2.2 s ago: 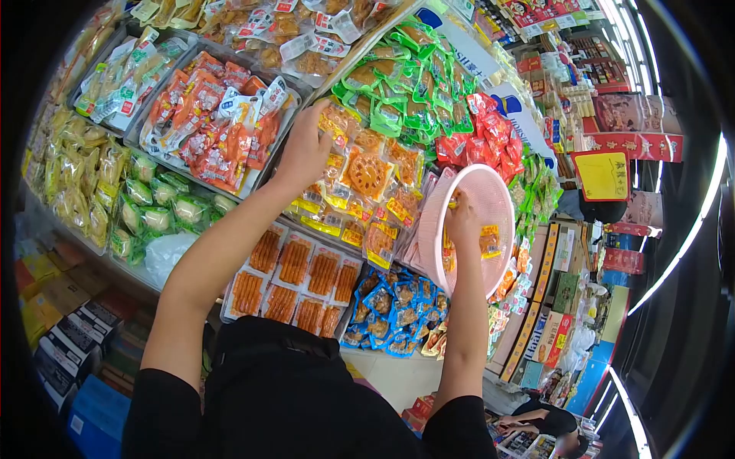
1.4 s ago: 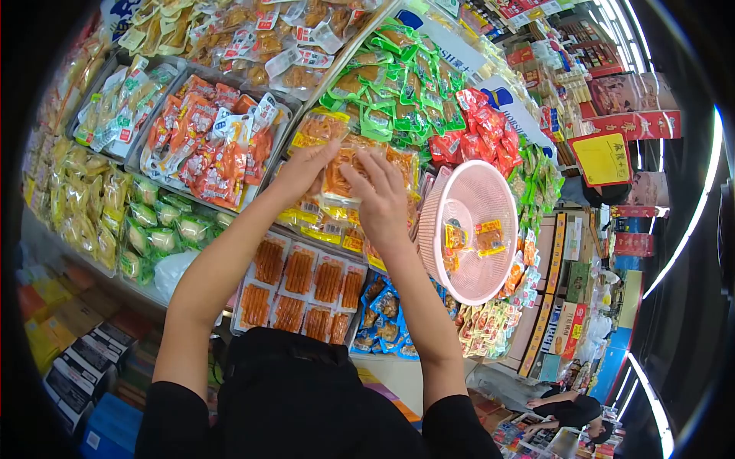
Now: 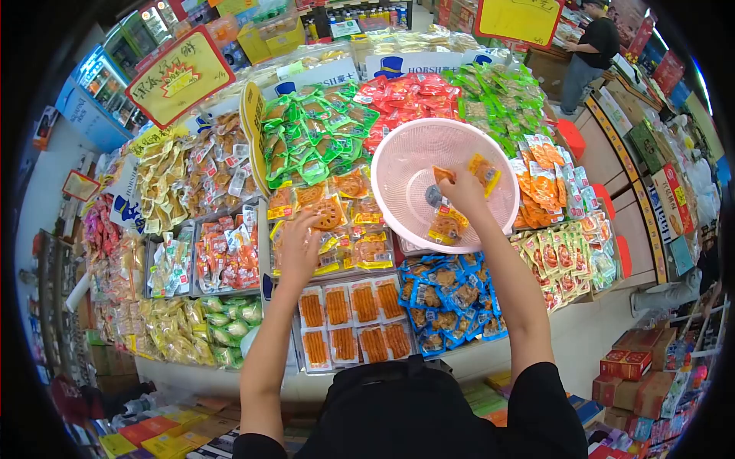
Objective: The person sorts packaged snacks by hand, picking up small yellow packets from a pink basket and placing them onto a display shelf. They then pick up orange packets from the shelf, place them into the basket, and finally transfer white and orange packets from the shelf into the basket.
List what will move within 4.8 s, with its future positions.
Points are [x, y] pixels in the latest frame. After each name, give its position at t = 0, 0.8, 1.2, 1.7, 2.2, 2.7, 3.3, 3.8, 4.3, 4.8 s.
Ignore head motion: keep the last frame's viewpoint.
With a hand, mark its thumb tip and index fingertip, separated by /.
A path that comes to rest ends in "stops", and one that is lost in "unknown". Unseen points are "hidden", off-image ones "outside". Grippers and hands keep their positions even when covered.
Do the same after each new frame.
small yellow snack packet: [448, 226] [448, 226] [450, 230] [453, 189] [395, 274] [357, 231] [372, 236] [372, 236] [372, 236] hidden
small yellow snack packet: [443, 177] [311, 223] [297, 213] [288, 208] [284, 203] [284, 203] [284, 203] [284, 203] [284, 203] hidden
left hand: [318, 236]/[317, 219] [310, 234]/[301, 218] [294, 228]/[286, 213] [302, 226]/[307, 201] [383, 279]/[381, 264] [355, 238]/[344, 225] [382, 267]/[370, 243] [368, 340]/[361, 328] [368, 375]/[365, 364] [364, 376]/[358, 364]
right hand: [442, 182]/[443, 173] [425, 219]/[426, 192] [442, 228]/[444, 206] [462, 190]/[465, 194] [422, 263]/[421, 258] [450, 262]/[448, 242] [456, 255]/[459, 236] [512, 237]/[505, 228] [492, 226]/[480, 223] [494, 248]/[481, 238]

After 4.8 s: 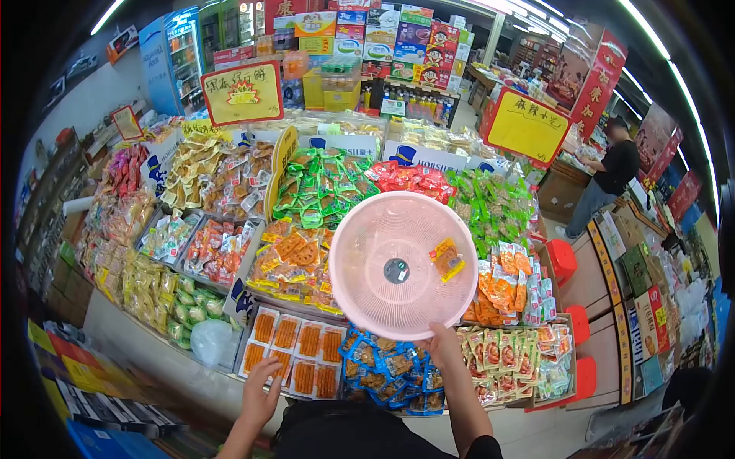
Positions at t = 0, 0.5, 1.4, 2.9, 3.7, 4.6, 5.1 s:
pink plastic basket: [403, 266] [314, 336] [295, 354] [419, 316] [328, 332] [129, 293] [164, 284]
small yellow snack packet: [447, 260] [447, 260] [334, 340] [334, 242] [339, 242] hidden hidden
left hand: [280, 381]/[279, 368] [323, 355]/[322, 323] [338, 355]/[334, 328] [329, 255]/[330, 237] [308, 400]/[309, 384] [140, 348]/[144, 342] [154, 328]/[163, 326]
right hand: [431, 324]/[424, 314] [369, 385]/[366, 371] [347, 398]/[344, 383] [445, 370]/[440, 362] [378, 377]/[379, 365] [260, 386]/[259, 379] [240, 389]/[241, 381]

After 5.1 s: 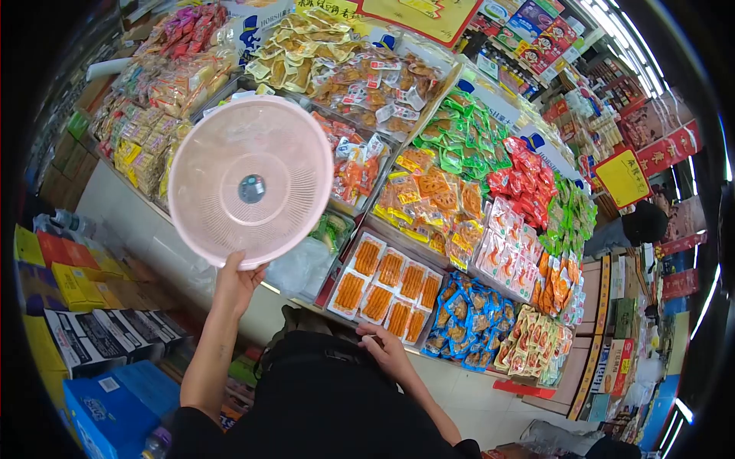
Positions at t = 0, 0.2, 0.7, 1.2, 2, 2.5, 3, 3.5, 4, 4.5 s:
pink plastic basket: [250, 182] [289, 164] [302, 174] [225, 220] [278, 251] [358, 225] [493, 258] [504, 230] stops
left hand: [241, 250]/[252, 246] [270, 223]/[279, 223] [272, 232]/[280, 230] [222, 286]/[228, 279] [269, 320]/[272, 313] [320, 310]/[315, 288] [408, 328]/[408, 303] [371, 301]/[367, 288] [372, 293]/[359, 266] [368, 290]/[356, 270]
right hand: [365, 339]/[361, 327] [361, 344]/[359, 331] [386, 344]/[394, 332] [407, 326]/[415, 323] [405, 327]/[421, 319] [426, 337]/[428, 312] [483, 320]/[475, 311] [505, 288]/[489, 287] [409, 318]/[417, 313] [401, 319]/[422, 313]

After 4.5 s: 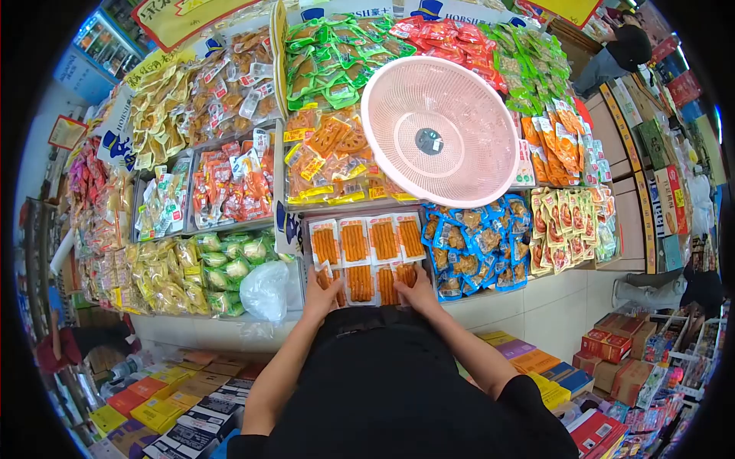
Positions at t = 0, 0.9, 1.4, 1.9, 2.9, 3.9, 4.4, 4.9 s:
bunch of white and orange stick packets: [370, 283] [368, 282] [369, 282] [370, 279] [397, 181] [437, 137] stops
white stick packet with printed back: hidden hidden hidden hidden [363, 301] [347, 284] [345, 283] [356, 272]
left hand: [340, 279]/[322, 264] [338, 275]/[335, 271] [339, 277]/[345, 272] [338, 274]/[345, 267] [348, 183]/[361, 168] [332, 259]/[336, 254] [335, 283]/[335, 278] [334, 261]/[331, 261]
right hand: [395, 284]/[418, 262] [393, 278]/[411, 266] [393, 278]/[407, 270] [395, 272]/[389, 272] [479, 194]/[456, 176] [437, 242]/[427, 242] [416, 259]/[412, 255] [415, 253]/[413, 256]

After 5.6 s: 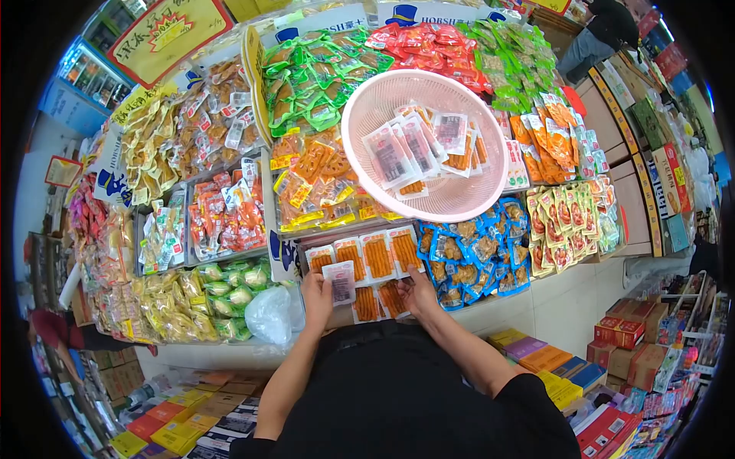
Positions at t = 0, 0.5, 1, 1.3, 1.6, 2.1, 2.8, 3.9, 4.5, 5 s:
bunch of white and orange stick packets: [365, 257] [365, 258] [366, 257] [365, 257] [366, 257] [357, 261] [344, 263] [436, 131] stops
white stick packet with printed back: [339, 282] [338, 279] [337, 277] [341, 277] [347, 277] [334, 280] [322, 298] [388, 168] stops
left hand: [330, 281]/[327, 282] [326, 270]/[323, 271] [329, 265]/[321, 264] [337, 262]/[320, 256] [343, 265]/[322, 259] [331, 265]/[332, 264] [315, 282]/[305, 267] [341, 238]/[332, 221] [345, 281]/[320, 265] [346, 272]/[332, 265]
right hand: [411, 266]/[411, 266] [394, 263]/[395, 255] [387, 264]/[384, 253] [383, 265]/[379, 258] [383, 264]/[376, 260] [369, 273]/[361, 269] [359, 291]/[350, 276] [468, 181]/[469, 163] [379, 280]/[392, 256] [371, 269]/[378, 259]

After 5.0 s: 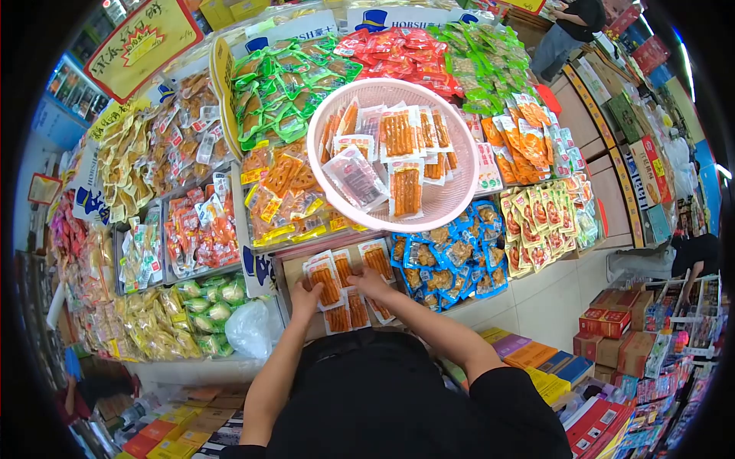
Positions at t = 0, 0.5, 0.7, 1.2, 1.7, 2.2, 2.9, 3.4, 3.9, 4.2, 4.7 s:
stack of white and orange stick packets: [328, 280] [320, 283] [320, 285] [302, 285] [326, 227] [392, 126] [359, 167] stops
small bunch of white and orange stick packets: [378, 270] [378, 270] [378, 270] [378, 270] [378, 270] [378, 270] [368, 282] [355, 282] [350, 286] stops
left hand: [321, 284]/[307, 277] [324, 279]/[319, 277] [329, 281]/[328, 276] [313, 288]/[307, 275] [288, 288]/[307, 263] [314, 300]/[320, 295] [320, 302]/[325, 298] [326, 308]/[330, 307] [303, 328]/[303, 321] [303, 330]/[304, 325] [303, 333]/[305, 328]
right hand: [346, 279]/[353, 268] [329, 287]/[338, 275] [327, 290]/[333, 275] [313, 304]/[312, 275] [330, 245]/[330, 200] [391, 124]/[398, 118] [366, 295]/[370, 283] [359, 299]/[363, 269] [355, 293]/[355, 277] stops

